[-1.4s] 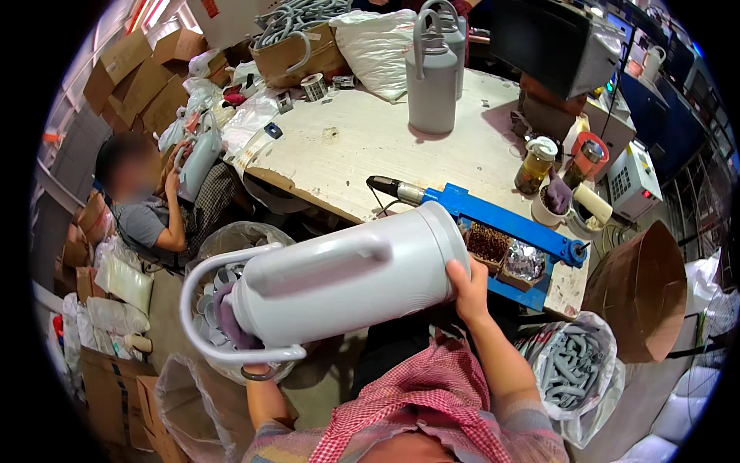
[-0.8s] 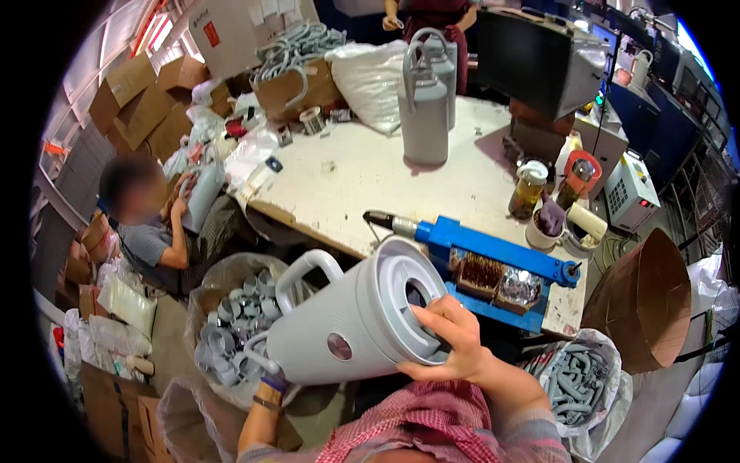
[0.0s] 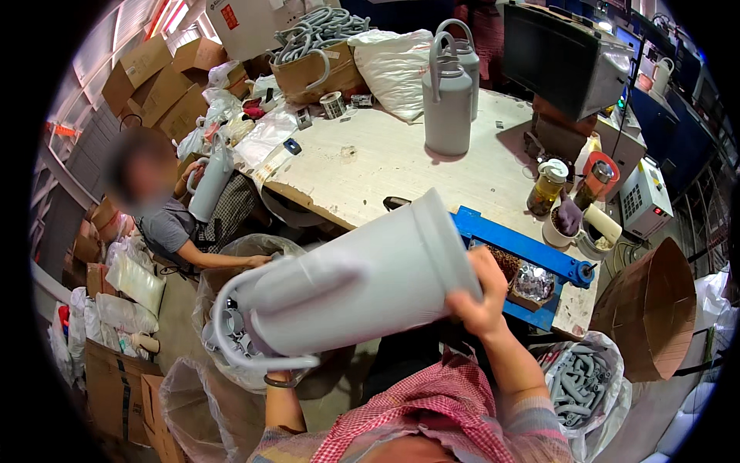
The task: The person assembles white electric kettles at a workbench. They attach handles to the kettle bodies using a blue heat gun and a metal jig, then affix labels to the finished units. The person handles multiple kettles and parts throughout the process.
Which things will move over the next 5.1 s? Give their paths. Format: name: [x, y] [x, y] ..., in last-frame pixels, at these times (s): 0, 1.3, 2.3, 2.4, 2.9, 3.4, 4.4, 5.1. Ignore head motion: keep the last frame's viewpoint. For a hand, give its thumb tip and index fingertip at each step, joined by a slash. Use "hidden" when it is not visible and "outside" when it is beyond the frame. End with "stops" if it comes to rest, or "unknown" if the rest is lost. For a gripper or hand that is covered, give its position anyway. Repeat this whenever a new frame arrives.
white kettle with side handle and base: [353, 284] [315, 288] [315, 313] [317, 314] [299, 284] [298, 157] [324, 144] [324, 144]
white kettle body with carrying loop: [447, 110] [447, 110] [447, 110] [447, 110] [447, 110] [447, 110] [445, 213] [637, 348]
round grey kettle base cap: [453, 245] [408, 252] hidden hidden hidden hidden hidden hidden
left hand: [274, 316]/[272, 305] [231, 307]/[226, 293] [222, 304]/[216, 289] [223, 304]/[216, 290] [195, 274]/[185, 254] [288, 107]/[276, 100] [351, 204]/[370, 210] [496, 270]/[495, 258]
right hand: [437, 304]/[451, 264] [440, 301]/[427, 245] [426, 298]/[402, 299] [427, 287]/[401, 288] [389, 231]/[379, 242] [330, 96]/[351, 67] [630, 216]/[589, 214] [623, 412]/[620, 400]

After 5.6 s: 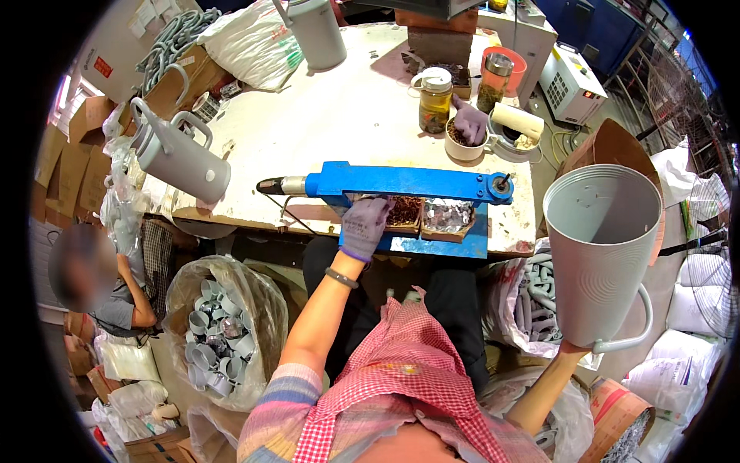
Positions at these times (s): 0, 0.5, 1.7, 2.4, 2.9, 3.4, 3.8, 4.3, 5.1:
white kettle body with carrying loop: [600, 252] [572, 258] [570, 265] [564, 258] [555, 256] [548, 255] [545, 251] [558, 254] [555, 259]
left hand: [392, 206]/[386, 200] [507, 179]/[509, 166] [459, 220]/[453, 204] [484, 168]/[487, 154] [479, 173]/[481, 165] [497, 167]/[497, 167] [498, 173]/[498, 168] [429, 223]/[430, 213] [493, 176]/[502, 166]
right hand: [599, 322]/[593, 311] [592, 321]/[587, 310] [591, 334]/[590, 323] [587, 332]/[585, 321] [584, 331]/[581, 321] [580, 330]/[579, 320] [580, 327]/[577, 317] [582, 331]/[579, 322] [586, 334]/[582, 323]

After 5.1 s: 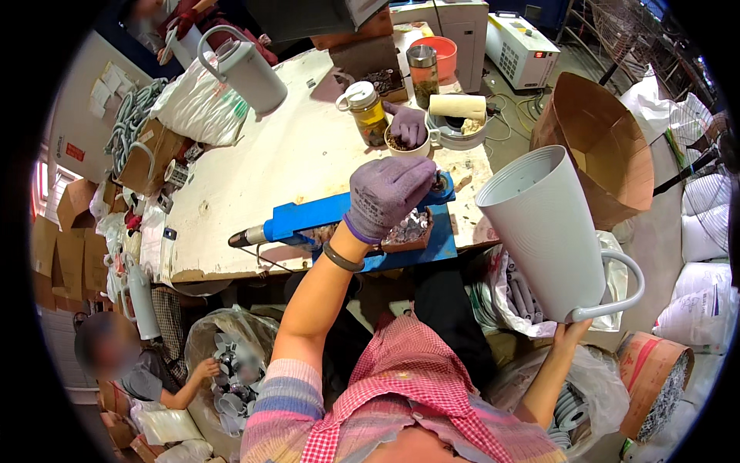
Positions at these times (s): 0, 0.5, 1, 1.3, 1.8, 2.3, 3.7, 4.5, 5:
white kettle body with carrying loop: [546, 231] [535, 223] [404, 200] [382, 195] [376, 198] [386, 193] [382, 211] [371, 200] [378, 194]
grey plastic side handle: hidden hidden hidden hidden hidden hidden hidden [562, 287] [604, 240]
left hand: [426, 178]/[429, 166] [412, 194]/[416, 175] [317, 230]/[335, 238] [300, 228]/[315, 240] [293, 236]/[309, 246] [302, 228]/[314, 252] [300, 235]/[299, 227] [293, 222]/[292, 212] [300, 213]/[302, 207]
right hand: [592, 303]/[586, 293] [615, 255]/[612, 245] [526, 164]/[515, 161] [497, 168]/[487, 159] [488, 171]/[477, 163] [501, 173]/[492, 164] [558, 257]/[557, 261] [560, 272]/[576, 266] [563, 295]/[557, 306]

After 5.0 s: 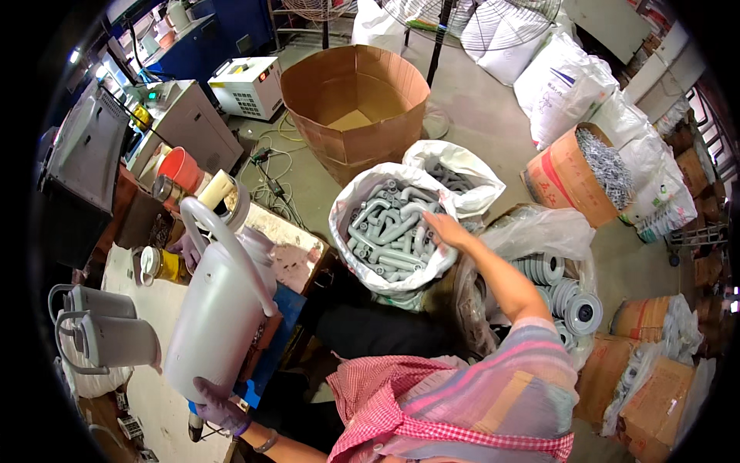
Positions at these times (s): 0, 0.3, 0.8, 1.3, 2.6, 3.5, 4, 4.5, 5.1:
white kettle body with carrying loop: [222, 315] [223, 310] [218, 319] [214, 328] [205, 336] [198, 341] [236, 283] [307, 258] [310, 253]
grey plastic side handle: [383, 167] [363, 116] [190, 178] [151, 283] [168, 309] [164, 323] [202, 242] [304, 200] [322, 198]
left hand: [194, 379]/[195, 373] [203, 373]/[193, 371] [207, 368]/[205, 365] [207, 368]/[207, 365] [214, 367]/[215, 364] [229, 383]/[223, 377] [251, 343]/[247, 350] [234, 360]/[233, 359] [221, 272]/[214, 264]
right hand: [422, 225]/[430, 235] [380, 149]/[376, 147] [195, 196]/[210, 204] [153, 289]/[176, 275] [171, 311]/[188, 288] [162, 342]/[171, 307] [199, 261]/[213, 239] [298, 205]/[317, 199] [320, 206]/[338, 198]

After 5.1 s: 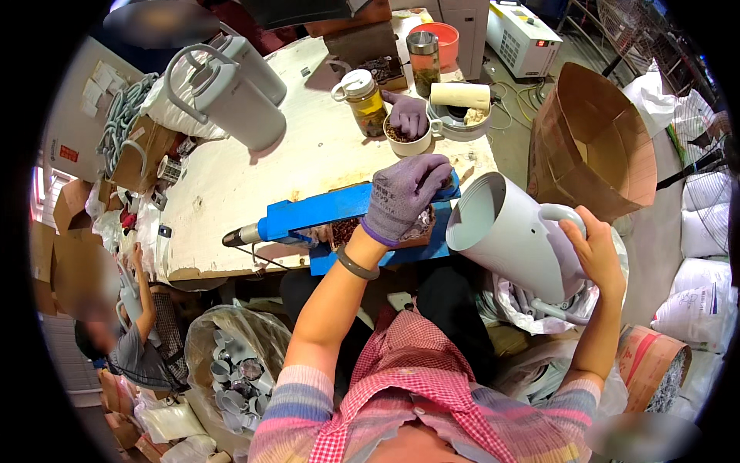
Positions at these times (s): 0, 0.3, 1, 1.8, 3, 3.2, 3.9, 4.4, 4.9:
white kettle body with carrying loop: [517, 237] [515, 235] [514, 234] [517, 243] [510, 195] [479, 179] [469, 192] [458, 186] [450, 186]
grey plastic side handle: [569, 215] [565, 214] [569, 218] [565, 223] [545, 151] [490, 128] [463, 156] [464, 150] [466, 156]
left hand: [448, 173]/[446, 159] [441, 170]/[442, 159] [431, 215]/[422, 186] [398, 226]/[394, 222] [443, 183]/[440, 156] [402, 176]/[409, 171] [421, 176]/[429, 187] [422, 178]/[429, 184] [428, 179]/[432, 186]
right hand: [565, 220]/[575, 228] [561, 221]/[569, 221] [564, 224]/[572, 229] [560, 232]/[566, 228] [542, 158]/[542, 159] [478, 137]/[503, 137] [449, 142]/[483, 160] [451, 137]/[479, 151] [459, 144]/[487, 156]

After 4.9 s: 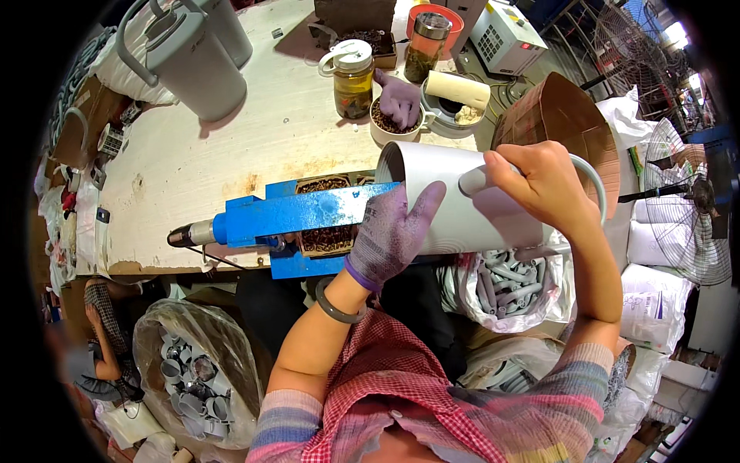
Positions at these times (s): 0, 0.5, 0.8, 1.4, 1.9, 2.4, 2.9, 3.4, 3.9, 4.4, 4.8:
white kettle body with carrying loop: [462, 203] [471, 204] [472, 204] [480, 213] [480, 249] [528, 273] [533, 299] [559, 316] [471, 390] [439, 350] [496, 357]
grey plastic side handle: [488, 174] [484, 175] [484, 173] [480, 161] [484, 197] [561, 228] [579, 282] [551, 322] [523, 354] [469, 282] [516, 354]
left hand: [439, 191]/[434, 196] [439, 189]/[443, 191] [440, 186]/[437, 190] [443, 190]/[430, 179] [399, 202]/[415, 175] [309, 300]/[325, 260] [307, 327]/[323, 293] [366, 312]/[386, 313] [363, 355]/[380, 347] [367, 336]/[372, 321] [441, 420]/[444, 391]
right hand: [488, 162]/[506, 176] [480, 162]/[504, 174] [480, 161]/[501, 170] [470, 154]/[491, 152] [483, 191]/[497, 181] [558, 233]/[542, 233] [592, 280]/[574, 274] [593, 278]/[568, 302] [550, 342]/[517, 356] [534, 367]/[538, 364] [495, 367]/[501, 370]

